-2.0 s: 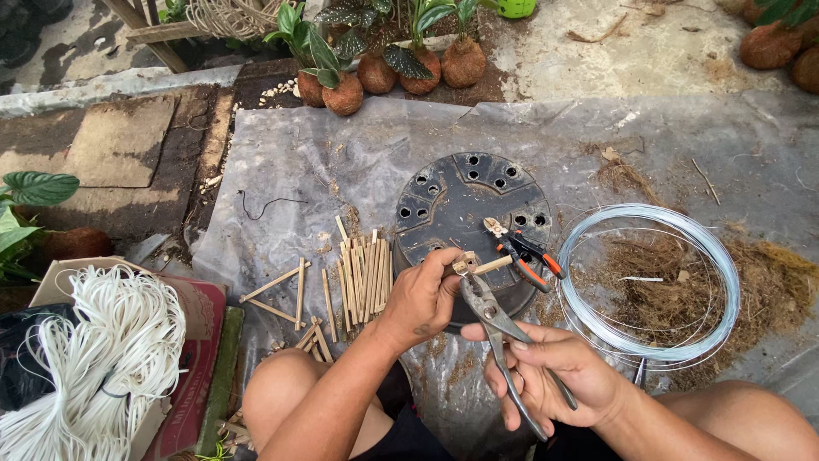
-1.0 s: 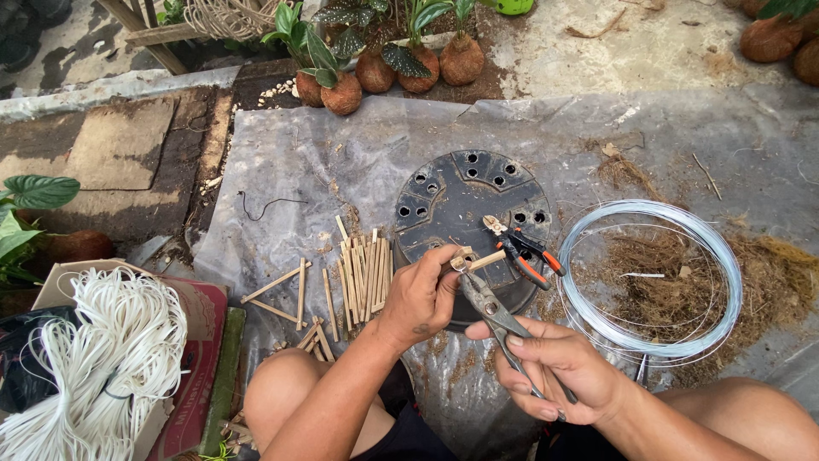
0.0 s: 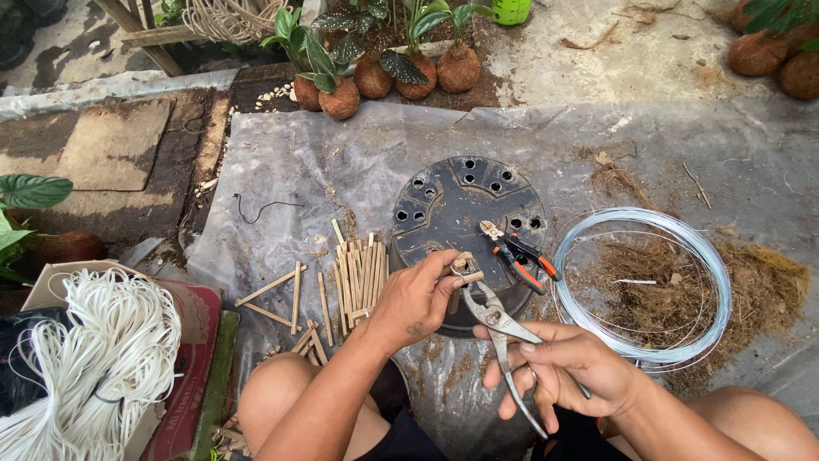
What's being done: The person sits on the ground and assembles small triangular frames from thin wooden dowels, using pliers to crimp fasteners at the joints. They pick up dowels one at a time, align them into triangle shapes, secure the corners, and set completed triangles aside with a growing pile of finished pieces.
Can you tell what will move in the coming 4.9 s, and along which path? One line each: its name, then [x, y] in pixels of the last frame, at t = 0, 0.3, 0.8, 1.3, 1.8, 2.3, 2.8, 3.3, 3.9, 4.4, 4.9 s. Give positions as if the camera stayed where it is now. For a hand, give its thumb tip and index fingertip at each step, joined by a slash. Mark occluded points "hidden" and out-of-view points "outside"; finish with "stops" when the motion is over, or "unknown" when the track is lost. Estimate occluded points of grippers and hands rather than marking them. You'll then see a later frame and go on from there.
grey metal slip-joint pliers: [505, 336] [500, 327] [501, 326] [500, 327] [499, 328] [502, 326] [506, 323] [485, 292] [470, 269] [454, 261] [461, 268]
wooden dowel triangle frame: [458, 279] [463, 288] [451, 292] [467, 276] [472, 276] [470, 276] [396, 301] [381, 309] [411, 301] [417, 331] [405, 316]
left hand: [452, 279]/[454, 252] [454, 283]/[457, 256] [453, 284]/[454, 257] [450, 278]/[452, 252] [453, 281]/[458, 255] [453, 279]/[456, 253] [447, 290]/[455, 266] [445, 280]/[446, 265] [407, 251]/[409, 248] [411, 264]/[419, 264] [406, 267]/[401, 249]
right hand: [528, 345]/[481, 335] [521, 335]/[475, 329] [522, 339]/[478, 328] [534, 346]/[479, 333] [522, 345]/[474, 337] [523, 339]/[479, 335] [520, 346]/[496, 337] [531, 322]/[506, 283] [473, 283]/[475, 254] [461, 282]/[472, 256] [479, 258]/[490, 235]

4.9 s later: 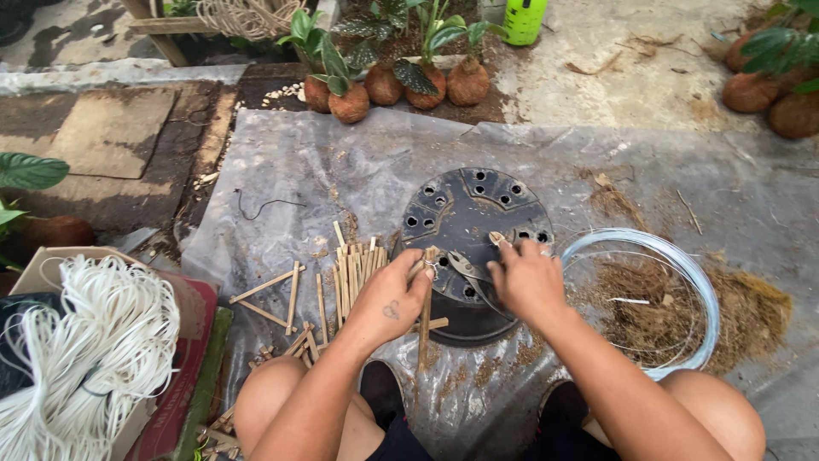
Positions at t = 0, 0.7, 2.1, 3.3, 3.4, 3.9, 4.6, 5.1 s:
grey metal slip-joint pliers: [473, 277] [492, 265] [506, 328] [504, 315] [510, 301] [493, 309] [488, 309] [513, 304]
wooden dowel triangle frame: [424, 320] [424, 276] [449, 284] [446, 340] [449, 349] [446, 365] stops
left hand: [428, 271]/[421, 253] [422, 266]/[420, 239] [463, 287]/[478, 263] [460, 289]/[462, 276] [466, 290]/[471, 286] [462, 298]/[474, 298] stops
right hand: [493, 267]/[504, 245] [482, 282]/[473, 283] [526, 357]/[480, 327] [512, 335]/[492, 330] [512, 327]/[500, 305] [501, 331]/[495, 286] [504, 331]/[501, 293] [513, 322]/[515, 294]

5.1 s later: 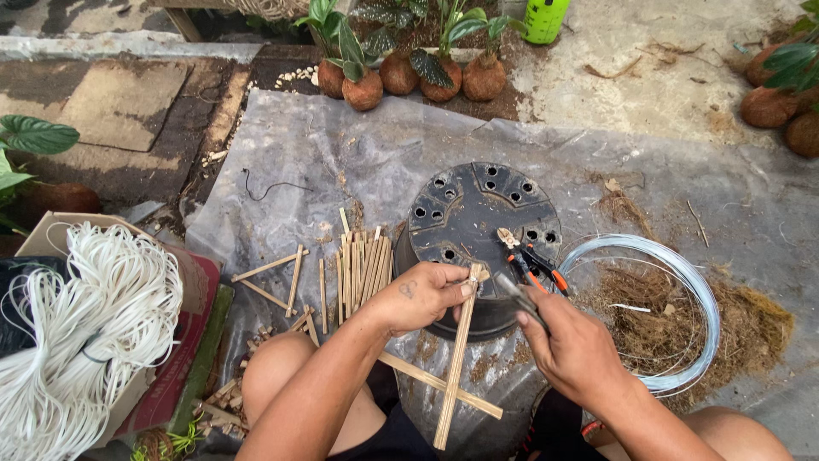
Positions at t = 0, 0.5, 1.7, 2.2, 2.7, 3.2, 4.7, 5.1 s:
grey metal slip-joint pliers: [522, 298] [504, 282] [492, 273] stops
orange and black wire cutters: [530, 261] [530, 261] [535, 286] [523, 288] [510, 291] [510, 290] [535, 254] [527, 254]
wooden dowel triangle frame: [450, 359] [453, 352] [452, 346] [461, 347] [459, 346] [462, 339] [470, 347] [453, 352]
left hand: [471, 291]/[482, 294] [465, 281]/[475, 287] [465, 281]/[476, 259] [475, 286]/[487, 263] [475, 289]/[486, 266] [478, 282]/[484, 255] [480, 284]/[488, 262] [462, 280]/[466, 281]
right hand: [519, 317]/[523, 290] [505, 298]/[517, 275] [518, 316]/[516, 298] [526, 309]/[535, 254] [521, 319]/[522, 260] [521, 314]/[524, 268] [528, 274]/[553, 255] [502, 275]/[521, 253]

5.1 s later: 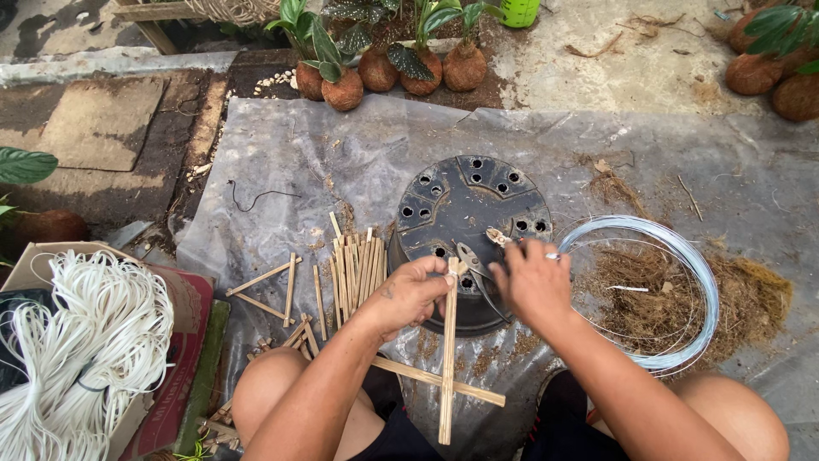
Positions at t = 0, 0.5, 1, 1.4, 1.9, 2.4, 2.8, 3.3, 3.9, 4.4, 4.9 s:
grey metal slip-joint pliers: [477, 270] [491, 268] [606, 252] [534, 268] [472, 300] [468, 286] [470, 272] [471, 283] [472, 270] [460, 244] [492, 246]
wooden dowel triangle frame: [447, 355] [442, 366] [455, 353] [454, 354] [446, 357] [445, 355] [445, 354] [445, 355] [447, 352] [412, 268] [452, 275]
left hand: [451, 280]/[455, 281] [456, 303]/[451, 317] [460, 295]/[456, 306] [457, 296]/[456, 310] [455, 295]/[455, 308] [455, 295]/[454, 306] [456, 296]/[454, 307] [455, 297]/[453, 308] [455, 296]/[452, 307] [360, 213]/[378, 206] [390, 218]/[407, 210]
right hand: [492, 271]/[510, 246] [503, 293]/[496, 279] [624, 304]/[596, 237] [532, 291]/[530, 260] [486, 316]/[482, 293] [486, 305]/[483, 284] [484, 295]/[481, 277] [481, 298]/[483, 289] [486, 292]/[487, 285] [466, 273]/[464, 250] [515, 291]/[506, 226]

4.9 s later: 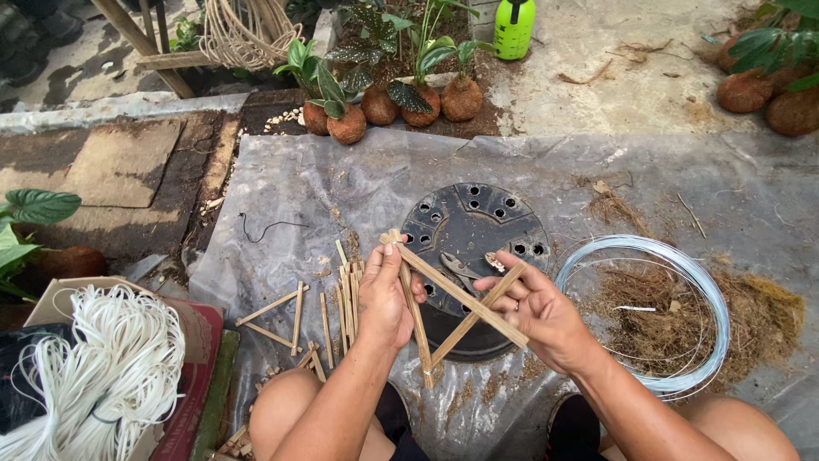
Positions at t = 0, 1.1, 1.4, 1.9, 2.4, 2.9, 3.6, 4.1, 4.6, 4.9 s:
wooden dowel triangle frame: [448, 301] [477, 292] [474, 293] [476, 290] [454, 273] [435, 277] [430, 279] [425, 288] [409, 275] [396, 267]
left hand: [388, 248]/[404, 239] [406, 254]/[415, 238] [407, 256]/[416, 237] [411, 259]/[422, 239] [496, 294]/[482, 272] [484, 284]/[488, 295] [478, 283]/[478, 287] [491, 290]/[494, 302] [470, 277]/[477, 294] [441, 256]/[451, 268]
right hand: [506, 315]/[498, 253] [551, 271]/[535, 262] [555, 270]/[544, 250] [557, 266]/[544, 248] [532, 279]/[525, 264] [515, 297]/[507, 279] [516, 294]/[500, 281] [513, 293]/[499, 282] [626, 252]/[609, 237] outside

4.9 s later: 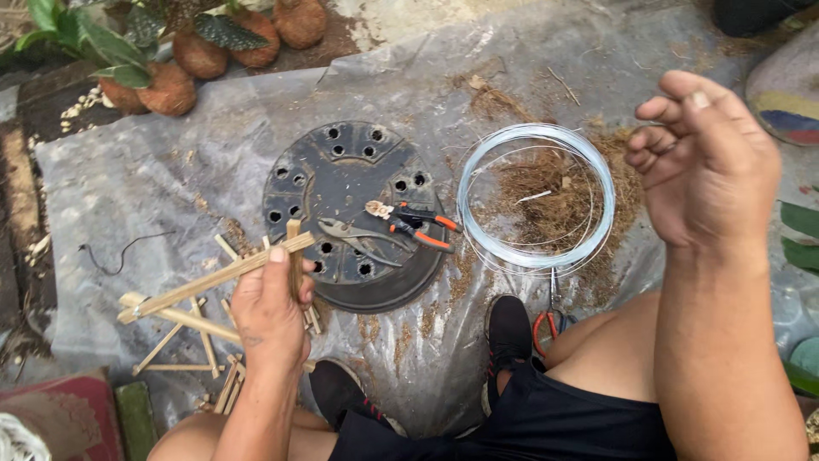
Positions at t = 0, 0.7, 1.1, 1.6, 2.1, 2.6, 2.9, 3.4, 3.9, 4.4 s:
wooden dowel triangle frame: [218, 289] [297, 278] [323, 277] [330, 271] [316, 278] [312, 284] [311, 285] [315, 284] [415, 250] [369, 246]
thin strand of silver wire: hidden hidden hidden hidden hidden hidden hidden hidden [462, 230] [403, 137]
left hand: [275, 252]/[298, 258] [355, 273]/[364, 269] [370, 273]/[371, 271] [381, 270]/[381, 265] [379, 281]/[380, 273] [376, 287]/[378, 281] [376, 290]/[377, 285] [381, 291]/[384, 285] [474, 255]/[481, 240] [447, 242]/[463, 255]
right hand: [706, 105]/[682, 99] [601, 221]/[601, 217] [599, 181]/[607, 177] [604, 158]/[597, 158] [593, 185]/[610, 178] [483, 187]/[488, 184] [482, 207]/[489, 200] [494, 200]/[492, 197] [539, 278]/[529, 273] [531, 300]/[512, 271]

